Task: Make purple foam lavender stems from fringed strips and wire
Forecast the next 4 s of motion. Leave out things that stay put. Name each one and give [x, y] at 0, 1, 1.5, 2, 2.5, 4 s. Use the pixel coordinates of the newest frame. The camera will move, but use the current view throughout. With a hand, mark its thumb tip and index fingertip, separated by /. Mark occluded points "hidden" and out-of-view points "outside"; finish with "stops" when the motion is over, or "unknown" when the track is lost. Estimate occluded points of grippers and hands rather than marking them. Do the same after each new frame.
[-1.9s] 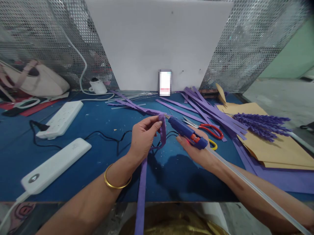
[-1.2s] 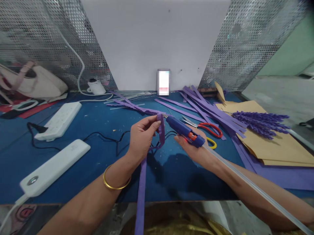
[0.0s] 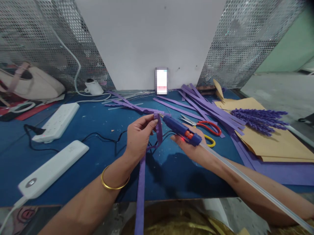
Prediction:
left hand: [159, 120]/[159, 116] [157, 119]/[156, 114] [156, 118]/[155, 114] [154, 118]/[154, 113] [153, 117]/[153, 113] [152, 116]/[152, 111]
right hand: [171, 137]/[182, 140] [170, 138]/[182, 141] [168, 139]/[181, 142] [169, 140]/[182, 143] [169, 141]/[181, 143] [178, 121]/[183, 141]

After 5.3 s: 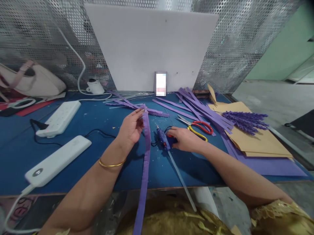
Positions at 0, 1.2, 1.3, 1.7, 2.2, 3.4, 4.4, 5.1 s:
fringed purple foam strip: [146, 166] [144, 171] [144, 170] [144, 172] [146, 167] [145, 153] stops
thin wire stem: hidden hidden hidden hidden hidden [162, 98] [162, 101] [167, 107]
left hand: [147, 110]/[144, 108] [155, 115]/[152, 114] [155, 115]/[151, 114] [155, 115]/[152, 113] [150, 109]/[147, 107] [152, 101]/[151, 98] [149, 99]/[150, 100] [160, 107]/[161, 106]
right hand: [173, 145]/[169, 140] [168, 122]/[171, 120] [167, 121]/[170, 120] [169, 121]/[171, 119] [172, 106]/[171, 101] [175, 105]/[165, 102] [176, 110]/[163, 104] [166, 112]/[160, 107]

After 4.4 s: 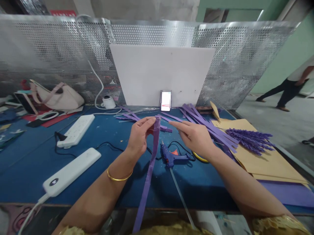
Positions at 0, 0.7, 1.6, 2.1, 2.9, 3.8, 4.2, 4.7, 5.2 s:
thin wire stem: [168, 120] [172, 126] [169, 129] [171, 130] [172, 131] [170, 132] [171, 131] hidden hidden
left hand: [157, 120]/[157, 119] [166, 126]/[166, 125] [165, 125]/[167, 130] [166, 128]/[166, 130] [168, 130]/[167, 131] [168, 131]/[167, 133] [169, 130]/[168, 132] [168, 131]/[166, 134] [167, 130]/[166, 135]
right hand: [180, 129]/[169, 123] [171, 131]/[165, 126] [177, 130]/[165, 127] [176, 131]/[169, 124] [176, 133]/[172, 125] [171, 134]/[168, 132] [172, 132]/[169, 130] stops

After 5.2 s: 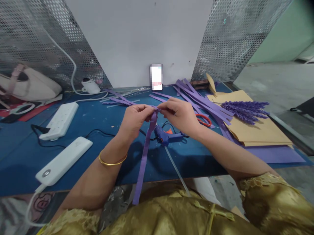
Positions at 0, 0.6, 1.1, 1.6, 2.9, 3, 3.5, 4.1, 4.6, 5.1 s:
left hand: [156, 109]/[155, 114] [159, 113]/[160, 117] [159, 112]/[160, 116] [160, 110]/[160, 112] [158, 108]/[157, 115] [158, 108]/[157, 113] [156, 106]/[155, 111] [157, 110]/[158, 114] [159, 111]/[160, 114] [162, 108]/[163, 112]
right hand: [163, 110]/[157, 110] [161, 114]/[163, 115] [160, 113]/[162, 113] [161, 108]/[163, 110] [166, 111]/[156, 112] [167, 110]/[156, 112] [167, 110]/[156, 110] [160, 111]/[162, 113] [160, 112]/[162, 113] [161, 108]/[164, 109]

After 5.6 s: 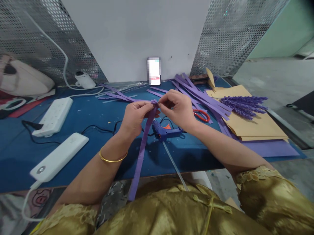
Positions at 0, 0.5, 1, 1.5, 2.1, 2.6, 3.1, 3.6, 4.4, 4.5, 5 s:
blue hot glue gun: [162, 132] [162, 132] [162, 132] [162, 132] [162, 132] [162, 132] [162, 132] [162, 132] [159, 132] [159, 132] [177, 113]
thin wire stem: hidden hidden hidden hidden [157, 105] [155, 106] [155, 104] [158, 104] [163, 107] [163, 106] [160, 98]
left hand: [156, 105]/[157, 108] [155, 103]/[156, 109] [158, 106]/[159, 110] [158, 105]/[160, 109] [146, 90]/[152, 100] [153, 98]/[150, 103] [151, 95]/[151, 100] [151, 97]/[152, 106] [145, 93]/[146, 99] [143, 92]/[145, 98] [137, 88]/[139, 95]
right hand: [162, 104]/[160, 107] [159, 103]/[158, 107] [158, 106]/[159, 107] [155, 106]/[161, 108] [158, 105]/[159, 107] [155, 110]/[156, 112] [156, 107]/[157, 109] [160, 103]/[160, 105] [173, 135]/[166, 133] [173, 136]/[166, 132] [169, 118]/[170, 122]

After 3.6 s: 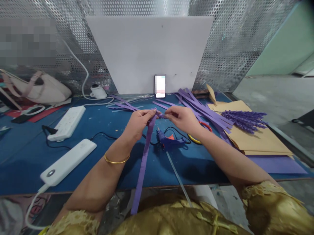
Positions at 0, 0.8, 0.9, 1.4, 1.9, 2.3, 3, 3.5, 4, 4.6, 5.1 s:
blue hot glue gun: [166, 142] [163, 142] [163, 141] [182, 124] [179, 128] [179, 129] [178, 129] [178, 129] stops
thin wire stem: [164, 116] [169, 118] [169, 117] [166, 110] [171, 117] [171, 117] hidden hidden hidden hidden hidden
left hand: [159, 110]/[159, 117] [153, 106]/[154, 110] [152, 105]/[153, 109] [146, 101]/[148, 106] [158, 109]/[161, 112] stops
right hand: [166, 115]/[166, 116] [176, 145]/[170, 143] [176, 146]/[170, 142] [174, 129]/[175, 132] [171, 133]/[175, 136] [171, 133]/[178, 136] [171, 133]/[178, 135] [171, 133]/[178, 136] [171, 134]/[179, 136] [169, 134]/[179, 137] [169, 135]/[179, 138]

